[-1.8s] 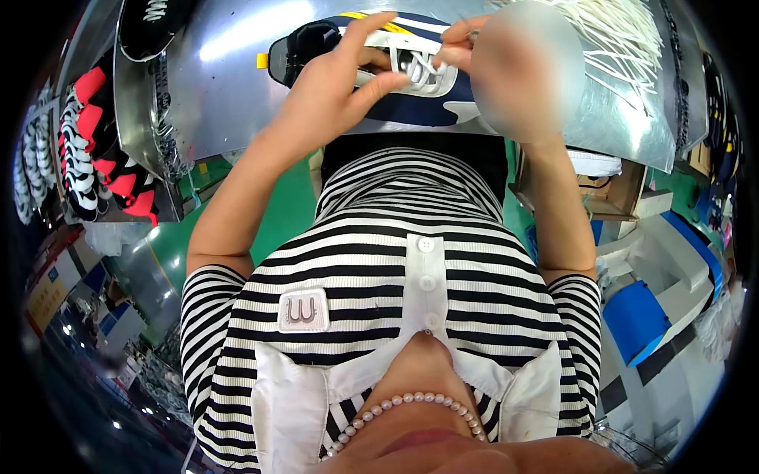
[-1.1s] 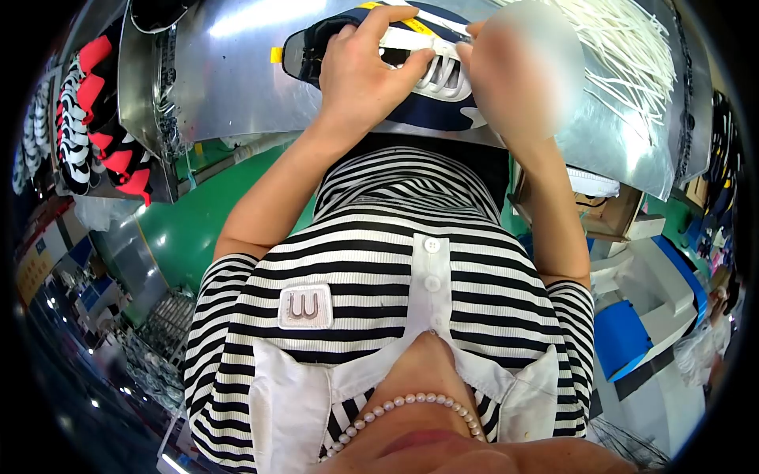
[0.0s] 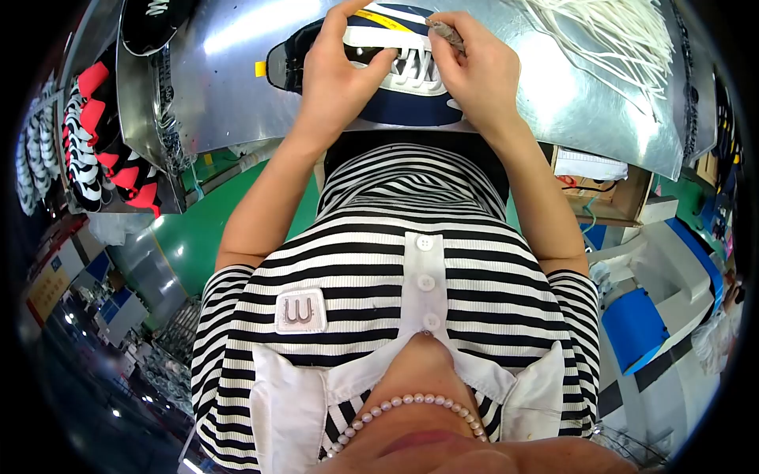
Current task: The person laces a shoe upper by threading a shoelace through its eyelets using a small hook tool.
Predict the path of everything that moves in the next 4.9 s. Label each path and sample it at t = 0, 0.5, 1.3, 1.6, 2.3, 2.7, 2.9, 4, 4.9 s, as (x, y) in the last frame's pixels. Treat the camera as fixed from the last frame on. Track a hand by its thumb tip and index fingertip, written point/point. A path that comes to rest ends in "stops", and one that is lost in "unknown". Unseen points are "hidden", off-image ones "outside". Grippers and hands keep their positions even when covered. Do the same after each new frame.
white shoelace: (413, 69) (400, 63) (412, 53) (400, 55) (411, 49) (407, 55) (423, 62) (409, 66) (415, 66)
small hook tool: (447, 34) (424, 67) (458, 102) (444, 73) (430, 97) (457, 61) (475, 36) (452, 38) (472, 61)
left hand: (394, 53)/(376, 0) (390, 59)/(388, 18) (367, 78)/(360, 36) (376, 82)/(367, 63) (387, 84)/(374, 61) (390, 95)/(391, 71) (399, 101)/(399, 74) (375, 60)/(377, 26) (384, 48)/(386, 20)
right hand: (433, 37)/(435, 21) (418, 62)/(404, 47) (425, 100)/(427, 89) (404, 69)/(406, 70) (416, 99)/(428, 95) (411, 86)/(420, 82) (450, 37)/(457, 20) (419, 49)/(427, 49) (443, 66)/(450, 57)

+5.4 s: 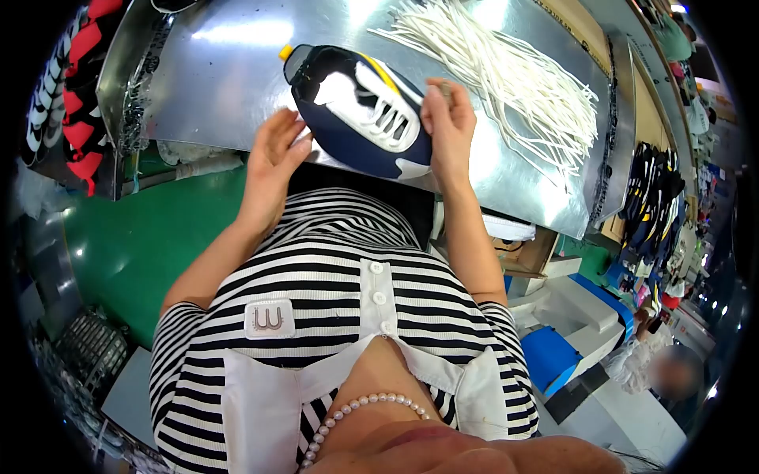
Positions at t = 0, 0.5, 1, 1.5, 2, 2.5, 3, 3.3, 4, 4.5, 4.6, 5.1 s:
navy shoe upper with yellow stripe: (365, 113) outside (191, 0) stops
white shoelace: (389, 121) (168, 8) outside stops
small hook tool: (444, 90) (390, 73) (317, 58) (465, 139) (436, 104) (415, 69) (409, 93) (404, 96) (430, 75) (446, 63) (451, 54) (383, 104)
navy shoe upper with yellow stripe: hidden outside outside outside (345, 54) (340, 61) (352, 60) (349, 65) (321, 77) (331, 63) (334, 58) (327, 31)
white shoelace: hidden hidden (398, 42) (406, 160) (406, 144) (388, 84) (389, 104) (381, 105) (358, 126) (380, 114) (389, 103) (364, 65)
left hand: (303, 139)/(294, 115) outside outside outside (323, 48)/(320, 28) (365, 23)/(379, 61) (380, 63)/(383, 69) (376, 74)/(376, 71) (364, 95)/(368, 75) (338, 73)/(329, 69) (343, 105)/(342, 73) (321, 49)/(316, 33)
right hand: (430, 91)/(425, 84) (404, 50)/(408, 39) (308, 72)/(299, 55) (448, 133)/(446, 136) (411, 96)/(404, 101) (392, 54)/(389, 54) (385, 83)/(380, 86) (400, 95)/(402, 93) (376, 83)/(387, 73) (404, 61)/(419, 49) (414, 48)/(426, 40) (365, 102)/(367, 104)

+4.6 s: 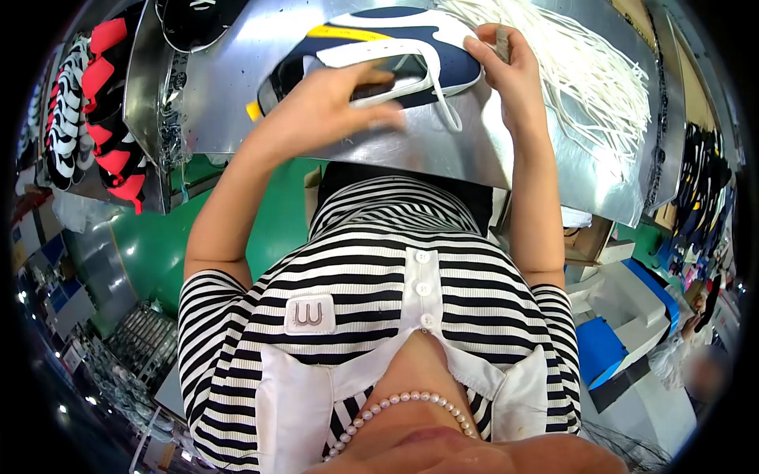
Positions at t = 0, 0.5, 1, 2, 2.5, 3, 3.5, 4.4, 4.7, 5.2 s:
small hook tool: (503, 44) (438, 105) (491, 197) (487, 72) (445, 92) (466, 92) (492, 93) (536, 110) (517, 100) (504, 83)
navy shoe upper with yellow stripe: (377, 57) (365, 34) (398, 66) (401, 77) (403, 82) (386, 77) (378, 79) (419, 79) (409, 75) (441, 84)
white shoelace: (444, 101) (412, 63) (429, 131) (442, 95) (444, 94) (432, 121) (405, 144) (324, 38) (367, 62) (476, 115)
left hand: (396, 111)/(388, 73) (362, 53)/(353, 35) (392, 80)/(385, 59) (427, 76)/(410, 68) (423, 86)/(419, 74) (383, 108)/(398, 103) (405, 106)/(398, 103) (180, 37)/(178, 34) (256, 44)/(265, 35) (484, 76)/(484, 70)
right hand: (463, 39)/(474, 28) (418, 104)/(420, 105) (466, 199)/(465, 187) (479, 77)/(486, 72) (445, 97)/(459, 99) (519, 118)/(522, 108) (444, 99)/(479, 65) (505, 101)/(518, 81) (494, 93)/(511, 81) (480, 81)/(472, 71)

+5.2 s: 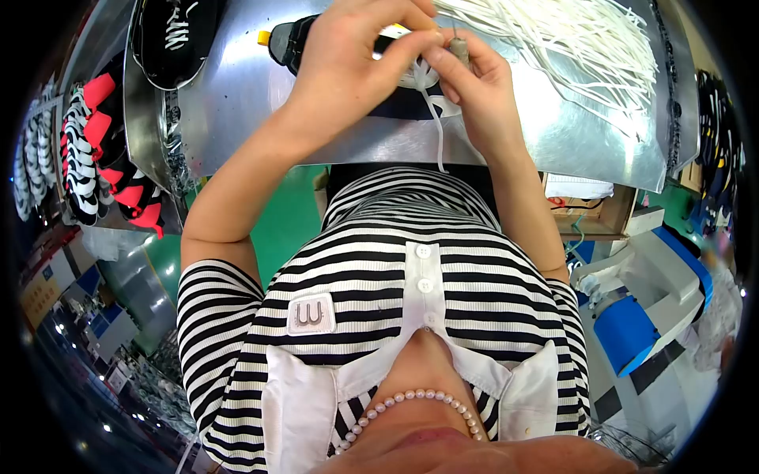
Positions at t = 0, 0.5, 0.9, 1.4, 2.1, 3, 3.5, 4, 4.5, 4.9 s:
small hook tool: (458, 52) (441, 55) (430, 74) hidden hidden (444, 88) (419, 114) (404, 96) (454, 58) (410, 62)
navy shoe upper with yellow stripe: (385, 71) (381, 79) (376, 83) (380, 82) (383, 79) (382, 97) (385, 90) (382, 91) (377, 103) (366, 101)
white shoelace: (429, 95) (424, 98) (420, 107) (426, 117) (420, 95) (426, 103) (420, 98) (398, 106) (411, 115) (403, 104)
left hand: (424, 50)/(420, 44) (413, 52)/(398, 65) (404, 73)/(391, 72) (412, 89)/(411, 99) (403, 67)/(394, 61) (390, 111)/(380, 93) (396, 114)/(387, 97) (395, 122)/(389, 112) (386, 134)/(377, 126) (386, 91)/(354, 60)
right hand: (428, 57)/(420, 49) (414, 63)/(431, 39) (426, 87)/(438, 63) (423, 80)/(428, 72) (422, 45)/(423, 40) (446, 102)/(443, 82) (422, 119)/(435, 109) (402, 110)/(393, 94) (467, 41)/(459, 20) (382, 73)/(381, 70)

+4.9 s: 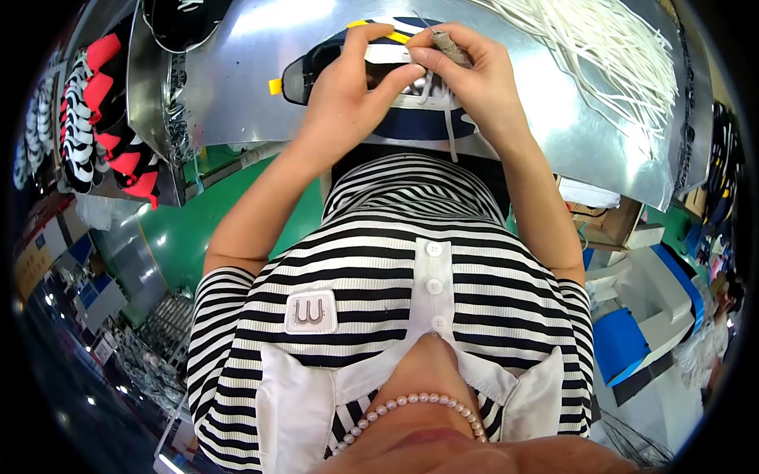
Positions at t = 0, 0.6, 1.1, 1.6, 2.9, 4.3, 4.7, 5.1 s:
small hook tool: (449, 47) (440, 72) (439, 81) hidden (502, 92) (485, 56) (479, 80) (469, 81)
navy shoe upper with yellow stripe: (397, 81) (398, 83) (406, 84) (406, 80) (448, 38) (411, 47) (416, 46) (419, 50)
white shoelace: (436, 90) (433, 89) (441, 96) (418, 78) (480, 60) (451, 42) (458, 43) (461, 50)
left hand: (422, 74)/(390, 37) (405, 71)/(390, 41) (412, 75)/(397, 43) (393, 77)/(392, 40) (457, 84)/(467, 67) (439, 68)/(433, 47) (447, 67)/(431, 46) (446, 70)/(431, 53)
right hand: (419, 54)/(417, 51) (432, 79)/(442, 72) (442, 89)/(455, 83) (426, 72)/(436, 62) (475, 85)/(475, 84) (462, 51)/(465, 45) (469, 79)/(478, 73) (462, 81)/(472, 80)

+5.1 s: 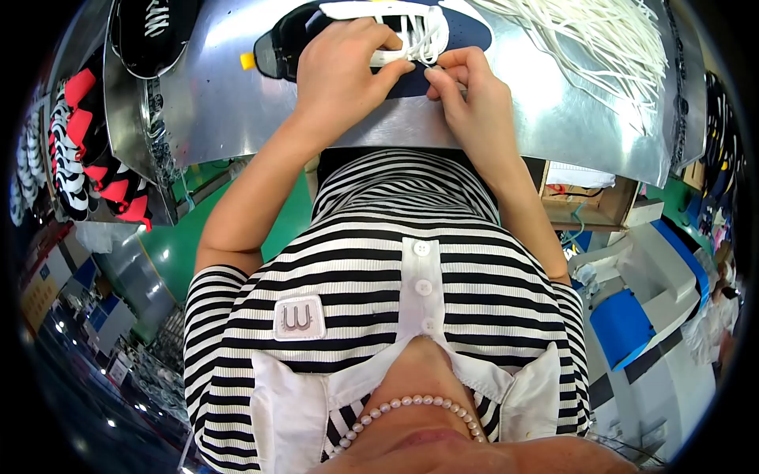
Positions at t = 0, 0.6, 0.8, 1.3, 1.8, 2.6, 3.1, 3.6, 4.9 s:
small hook tool: (435, 70) (531, 89) (397, 66) (409, 44) (422, 22) (413, 45) (434, 42) (414, 71) (408, 73)
navy shoe upper with yellow stripe: (377, 45) (364, 63) (363, 66) (370, 69) (358, 68) (357, 67) (368, 74) (367, 67) (362, 75)
white shoelace: (422, 39) (402, 87) (393, 94) (401, 84) (393, 62) (392, 70) (405, 78) (387, 66) (379, 62)
left hand: (409, 63)/(391, 47) (376, 90)/(376, 83) (376, 94)/(382, 90) (383, 101)/(380, 93) (373, 51)/(345, 15) (373, 60)/(356, 26) (392, 68)/(373, 20) (374, 64)/(365, 23) (368, 98)/(355, 72)
right hand: (427, 71)/(439, 69) (492, 88)/(503, 64) (405, 75)/(397, 56) unknown

